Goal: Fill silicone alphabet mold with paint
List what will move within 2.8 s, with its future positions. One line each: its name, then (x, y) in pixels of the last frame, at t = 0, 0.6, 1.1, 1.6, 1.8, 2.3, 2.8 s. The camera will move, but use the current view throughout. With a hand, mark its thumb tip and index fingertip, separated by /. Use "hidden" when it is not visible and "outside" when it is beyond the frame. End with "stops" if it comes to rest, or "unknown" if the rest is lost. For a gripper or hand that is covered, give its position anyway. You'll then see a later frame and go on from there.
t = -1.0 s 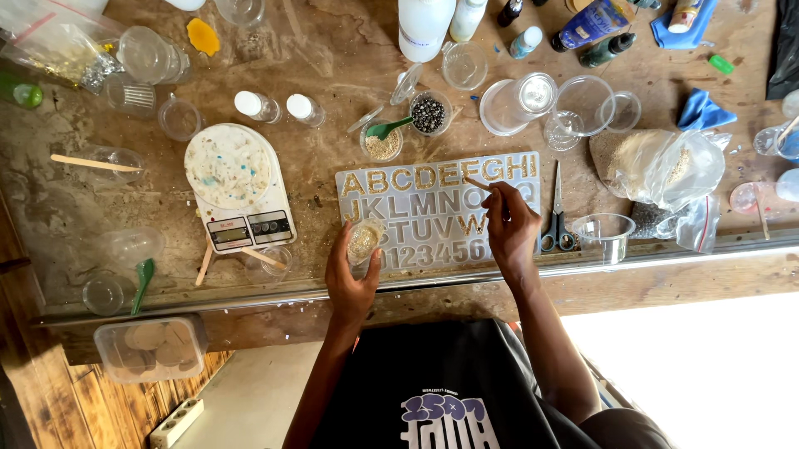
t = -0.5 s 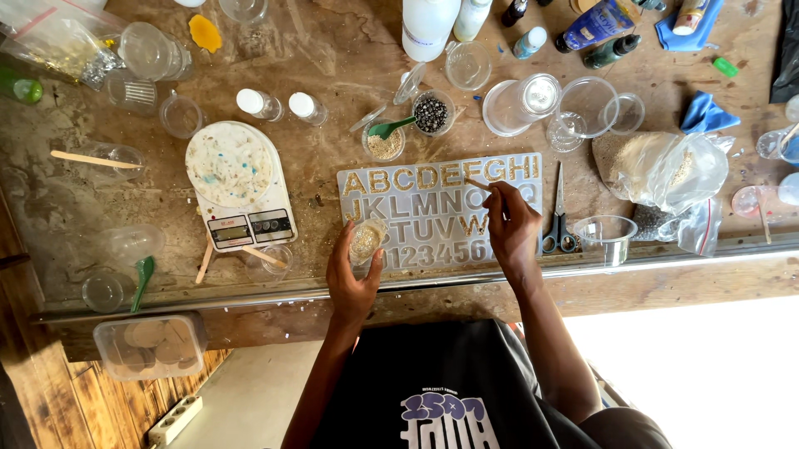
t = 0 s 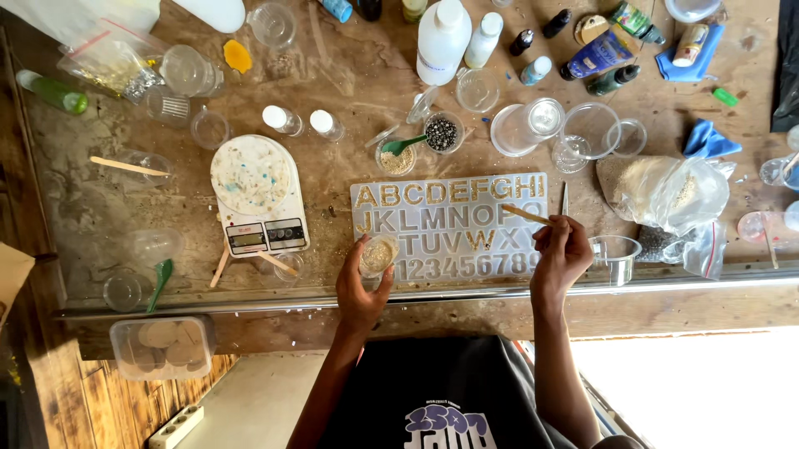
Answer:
wooden stir stick: (527, 215) (489, 211) (511, 226) (528, 236) (529, 237) (520, 247) (525, 245)
left hand: (392, 264)/(361, 242) (395, 265)/(368, 243) (396, 266)/(369, 243) (402, 268)/(376, 243) stops
right hand: (564, 220)/(549, 218) (499, 226)/(494, 220) (534, 234)/(524, 230) (557, 247)/(554, 245) (559, 249)/(557, 247) (548, 257)/(546, 255) (551, 260)/(550, 257)

